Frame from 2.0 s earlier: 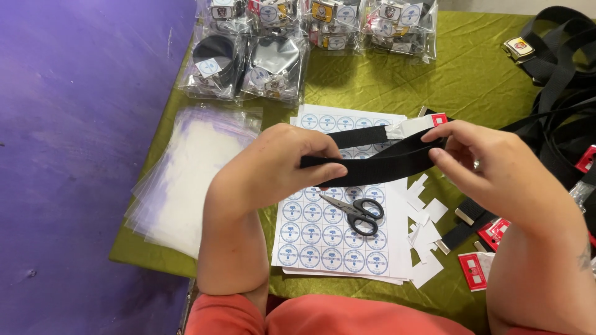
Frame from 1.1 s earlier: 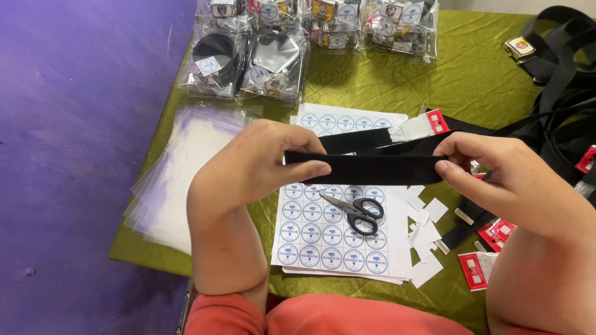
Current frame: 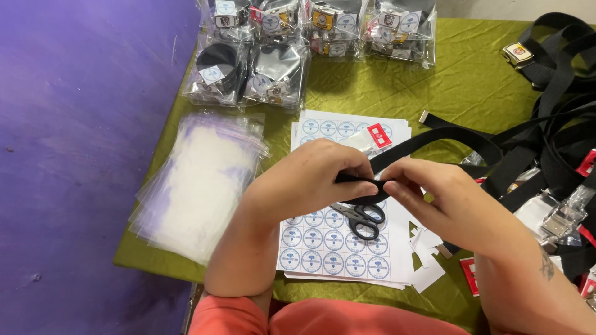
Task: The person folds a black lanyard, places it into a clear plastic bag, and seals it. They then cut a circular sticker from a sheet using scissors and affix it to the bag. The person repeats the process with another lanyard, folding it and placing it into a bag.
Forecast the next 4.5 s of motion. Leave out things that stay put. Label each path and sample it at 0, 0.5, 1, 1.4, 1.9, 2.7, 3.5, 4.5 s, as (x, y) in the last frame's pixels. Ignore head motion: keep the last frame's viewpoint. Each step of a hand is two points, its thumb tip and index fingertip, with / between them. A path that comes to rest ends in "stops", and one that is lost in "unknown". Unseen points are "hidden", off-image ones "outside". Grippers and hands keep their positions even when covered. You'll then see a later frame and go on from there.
black strap with yellow buckle: (382, 172) (384, 171) (384, 164) (385, 162) (384, 170) (387, 168) (383, 172) (406, 152)
left hand: (372, 190)/(363, 186) (338, 179)/(333, 174) (323, 177)/(316, 169) (348, 174)/(343, 172) (358, 180)/(348, 177) (331, 177)/(323, 175) (378, 188)/(366, 188) (313, 162)/(324, 137)
right hand: (390, 189)/(383, 187) (434, 162)/(431, 170) (446, 149)/(442, 157) (417, 155)/(409, 140) (411, 168)/(408, 173) (443, 160)/(441, 168) (385, 191)/(383, 189) (459, 149)/(457, 150)

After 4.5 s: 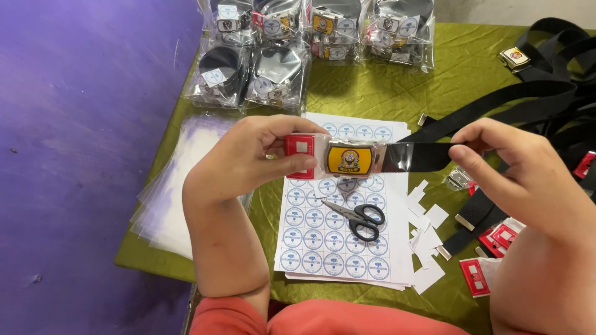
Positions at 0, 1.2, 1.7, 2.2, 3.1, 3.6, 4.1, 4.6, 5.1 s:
black strap with yellow buckle: (405, 154) (381, 163) (370, 170) (376, 165) (376, 161) (385, 166) (379, 152) (373, 161) (378, 157)
left hand: (314, 163)/(325, 139) (296, 141)/(306, 146) (307, 152)/(313, 150) (354, 174)/(355, 164) (361, 172)/(357, 167) (365, 186)/(364, 179) (356, 160)/(372, 140) (355, 158)/(359, 141) (351, 156)/(356, 142)
right hand: (458, 151)/(455, 152) (386, 188)/(387, 185) (376, 196)/(383, 195) (375, 196)/(380, 195) (378, 177)/(371, 158) (388, 163)/(389, 156) (390, 158)/(389, 163) (379, 169)/(376, 156) (379, 164)/(380, 172)

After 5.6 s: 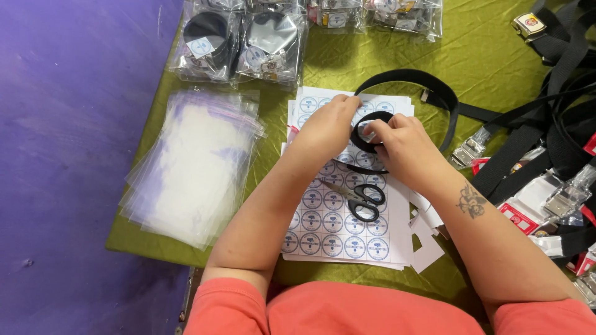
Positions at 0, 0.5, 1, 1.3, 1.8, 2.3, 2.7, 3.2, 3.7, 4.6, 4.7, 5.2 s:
black strap with yellow buckle: (380, 126) (377, 133) (389, 135) (379, 136) (377, 124) (368, 126) (373, 113) (372, 117) (370, 117) (365, 119) stops
left hand: (347, 128)/(353, 109) (343, 127)/(348, 113) (360, 127)/(360, 108) (362, 128)/(360, 113) (345, 123)/(341, 108) (331, 161)/(332, 143) (337, 130)/(344, 122) (327, 125)/(334, 123) (320, 111)/(324, 115) (287, 102)/(290, 87) (264, 114)/(259, 101) (227, 142)/(211, 122)
right hand: (380, 149)/(372, 136) (380, 145)/(380, 148) (386, 129)/(379, 128) (378, 143)/(379, 147) (391, 138)/(382, 132) (370, 146)/(365, 136) (383, 131)/(378, 130) (361, 144)/(360, 128) (388, 139)/(380, 133) (374, 145)/(383, 112) (375, 147)/(382, 116) (375, 149)/(380, 121)

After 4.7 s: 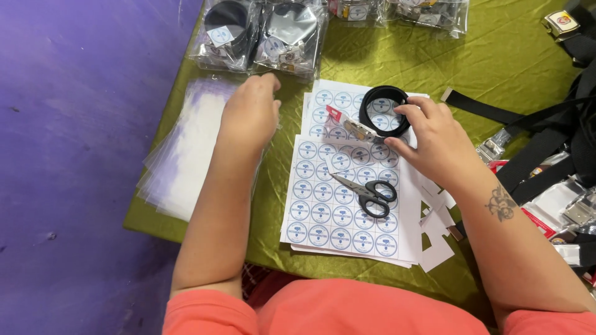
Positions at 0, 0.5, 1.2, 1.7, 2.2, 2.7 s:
black strap with yellow buckle: (382, 114) (381, 114) (382, 113) (396, 106) (390, 111) (373, 117)
clear plastic bag: hidden (227, 151) (306, 128) (329, 132) (329, 130) (317, 127)
left hand: (279, 104)/(275, 90) (241, 130)/(227, 109) (319, 128)/(324, 98) (360, 168)/(361, 130) (367, 158)/(370, 139) (367, 151)/(346, 127)
right hand: (389, 142)/(397, 111) (389, 144)/(396, 115) (374, 144)/(376, 121) (388, 142)/(398, 113) (387, 135)/(395, 124) (369, 147)/(381, 140)

